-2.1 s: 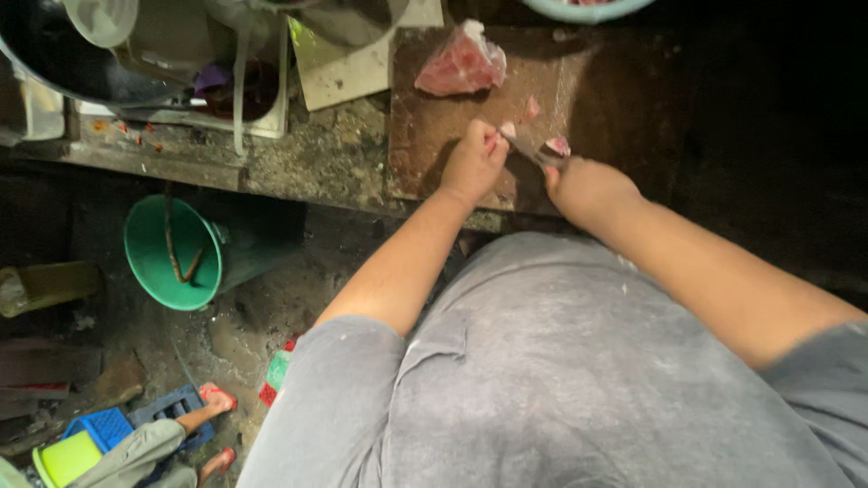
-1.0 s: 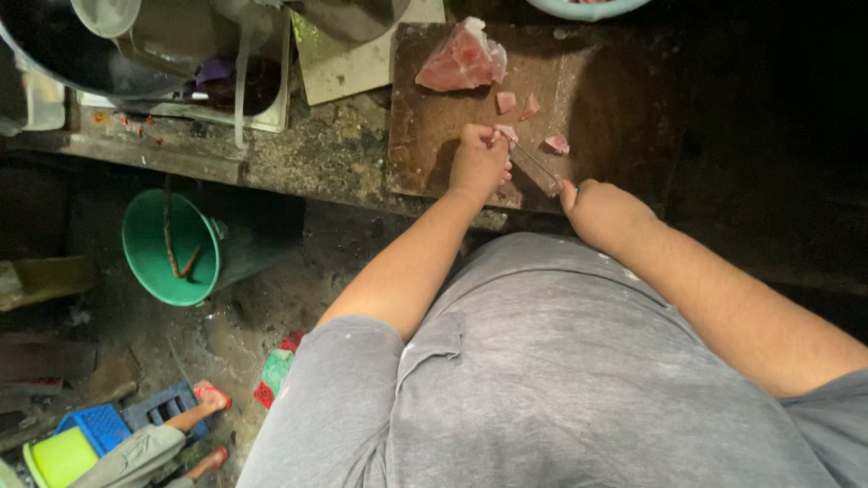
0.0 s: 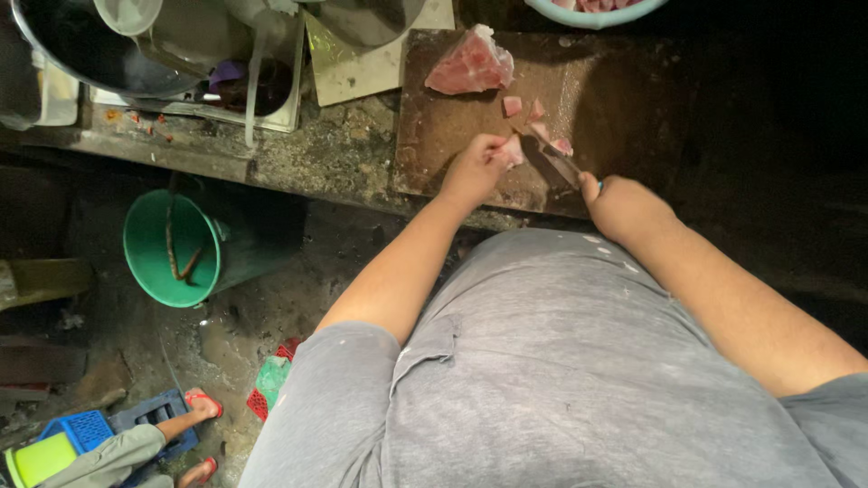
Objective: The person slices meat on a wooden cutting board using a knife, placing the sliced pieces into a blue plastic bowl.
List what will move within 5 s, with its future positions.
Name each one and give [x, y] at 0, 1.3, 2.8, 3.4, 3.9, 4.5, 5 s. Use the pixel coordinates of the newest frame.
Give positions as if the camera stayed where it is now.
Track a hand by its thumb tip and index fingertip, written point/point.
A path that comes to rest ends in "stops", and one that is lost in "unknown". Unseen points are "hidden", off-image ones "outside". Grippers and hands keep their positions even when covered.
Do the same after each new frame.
kitchen knife with blue handle: [556, 160] [553, 164] [509, 138] [550, 179] [506, 142] [548, 142] [541, 165]
handful of diced meat: [532, 118] [532, 118] [532, 118] [532, 118] [532, 118] [534, 100] [535, 107]
right hand: [582, 180]/[603, 205] [577, 177]/[602, 206] [532, 163]/[553, 178] [581, 190]/[607, 216] [527, 162]/[555, 185] [579, 164]/[601, 193] [570, 181]/[590, 189]

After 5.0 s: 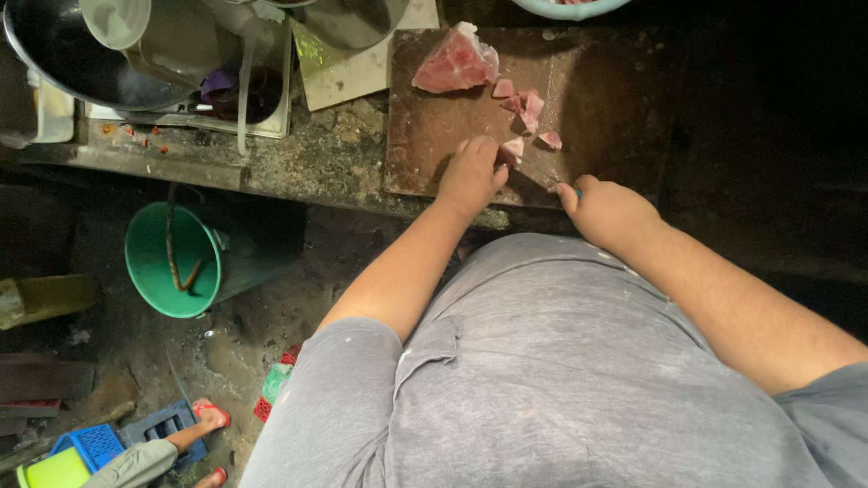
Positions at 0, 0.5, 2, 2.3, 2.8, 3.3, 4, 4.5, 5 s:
kitchen knife with blue handle: [534, 172] [520, 158] [525, 163] [538, 165] [536, 180] [533, 179] [539, 177] [538, 167] [534, 175]
small strip of raw meat: [511, 150] [508, 151] [508, 158] [507, 155] [497, 157] [500, 156] [483, 153] [504, 154] [505, 164]
left hand: [503, 170]/[496, 155] [505, 167]/[497, 155] [509, 169]/[497, 160] [508, 163]/[496, 156] [499, 171]/[490, 155] [501, 171]/[491, 163] [480, 167]/[483, 153] [507, 170]/[497, 158] [508, 171]/[501, 162]
right hand: [564, 189]/[585, 195] [539, 177]/[567, 186] [540, 178]/[564, 200] [554, 185]/[578, 210] [562, 188]/[585, 213] [550, 201]/[572, 209] [571, 196]/[596, 223] [569, 194]/[579, 201] [562, 203]/[575, 208]

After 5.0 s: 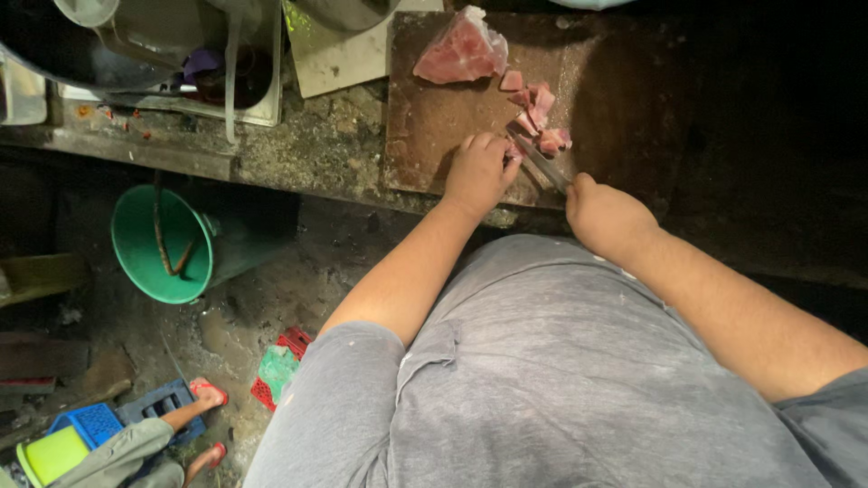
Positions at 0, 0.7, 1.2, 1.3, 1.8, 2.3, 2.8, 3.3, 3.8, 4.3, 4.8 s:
kitchen knife with blue handle: [544, 163] [566, 186] [622, 183] [639, 185] [649, 185] [649, 184] [640, 181] [641, 183] [642, 184] [657, 179] [660, 180]
large chunk of raw meat: [462, 52] [462, 52] [462, 52] [462, 52] [462, 52] [462, 52] [462, 52] [462, 52] [505, 69] [555, 110] [588, 92]
handful of diced meat: [537, 111] [537, 111] [543, 111] [552, 118] [551, 125] [531, 108] hidden hidden hidden hidden hidden
left hand: [517, 159]/[509, 149] [502, 131]/[499, 128] [541, 152]/[521, 83] [557, 154]/[543, 73] [556, 131]/[559, 112] [531, 111]/[536, 85] outside [462, 20]/outside [506, 106]/[503, 34] [549, 91]/[558, 86] [599, 120]/[574, 59]
right hand: [572, 193]/[585, 198] [596, 213]/[615, 217] [652, 212]/[659, 218] [669, 217]/[678, 223] [678, 218]/[683, 225] [677, 218]/[682, 222] [670, 216]/[676, 221] [667, 220]/[678, 218] [663, 219]/[679, 216] [675, 216]/[689, 219] [674, 216]/[689, 210]

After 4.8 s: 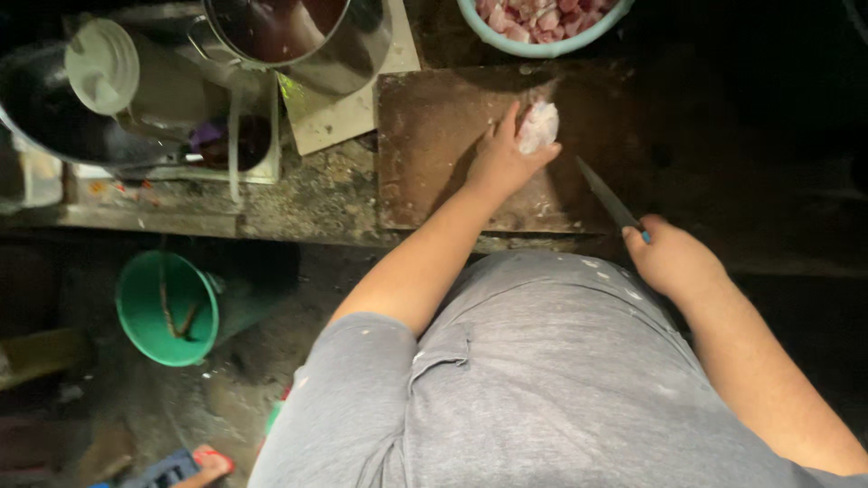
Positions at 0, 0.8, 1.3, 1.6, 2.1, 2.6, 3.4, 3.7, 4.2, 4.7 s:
kitchen knife with blue handle: [610, 198] [592, 191] [600, 192] [602, 179] [564, 177] [548, 169] [511, 146] [542, 173] [532, 163] [540, 176]
large chunk of raw meat: [534, 130] [509, 154] [500, 140] [512, 160] [501, 173] [513, 167] stops
left hand: [547, 152]/[518, 105] [528, 176]/[494, 119] [506, 123]/[470, 107] [503, 141]/[478, 148] [511, 195]/[486, 153] [507, 192]/[492, 150] [507, 186]/[488, 153] [515, 194]/[489, 155] [515, 194]/[488, 161] [516, 198]/[492, 163]
right hand: [626, 228]/[642, 222] [613, 219]/[628, 216] [618, 224]/[633, 221] [613, 221]/[630, 214] [585, 218]/[599, 204] [558, 200]/[577, 198] [535, 177]/[557, 181] [564, 206]/[586, 207] [556, 198]/[576, 201] [557, 206]/[576, 211]

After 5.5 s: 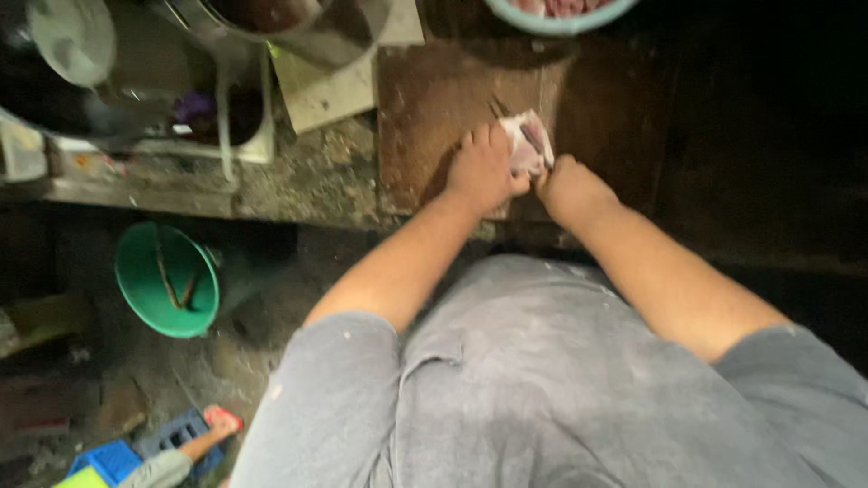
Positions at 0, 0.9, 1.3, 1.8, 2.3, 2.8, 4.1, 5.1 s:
kitchen knife with blue handle: [523, 138] [592, 216] [578, 177] [546, 176] [547, 186] [582, 188] [611, 177] [564, 167]
large chunk of raw meat: [523, 144] [525, 150] [534, 150] [517, 166] [511, 171] hidden [445, 120] [445, 120]
pink slice of raw meat: hidden [550, 147] [550, 147] [550, 147] [550, 147] [550, 147] [527, 157] [529, 131]
left hand: [522, 181]/[502, 144] [535, 169]/[497, 117] [537, 155]/[511, 128] [512, 175]/[498, 146] [520, 199]/[505, 149] [484, 134]/[488, 86] [530, 149]/[533, 140] [499, 152]/[495, 146]
right hand: [544, 176]/[564, 181] [620, 249]/[639, 256] [592, 212]/[607, 216] [566, 203]/[583, 209] [567, 212]/[586, 215] [608, 216]/[628, 218] [628, 211]/[644, 197] [587, 207]/[587, 172]

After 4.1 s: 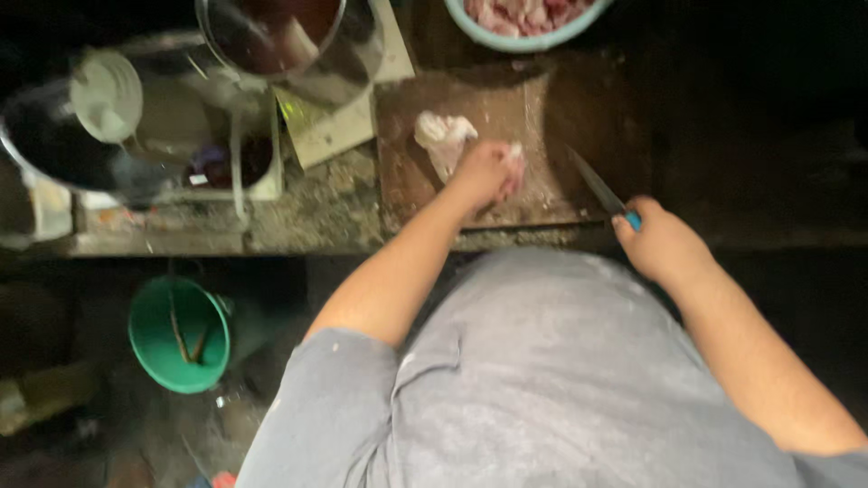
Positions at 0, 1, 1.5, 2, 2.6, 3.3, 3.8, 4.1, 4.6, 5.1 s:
kitchen knife with blue handle: [598, 184] [550, 177] [524, 189] [522, 185] [544, 167] [519, 169] [549, 194] [562, 195] [590, 180] [583, 170]
pink slice of raw meat: [511, 169] [512, 144] [513, 147] [517, 147] [517, 144] [521, 141] [518, 146] [518, 146] [521, 148] [530, 146]
left hand: [517, 162]/[520, 154] [488, 167]/[484, 162] [488, 174]/[485, 173] [485, 166]/[481, 167] [498, 167]/[494, 166] [502, 168]/[496, 166] [488, 169]/[493, 156] [495, 173]/[501, 170] [538, 134]/[499, 110] [510, 167]/[516, 143]
right hand: [617, 216]/[632, 202] [575, 214]/[573, 180] [549, 218]/[533, 182] [563, 224]/[536, 182] [574, 211]/[557, 170] [547, 200]/[525, 158] [591, 237]/[568, 196] [590, 236]/[576, 194] [610, 222]/[610, 178] [599, 219]/[600, 172]

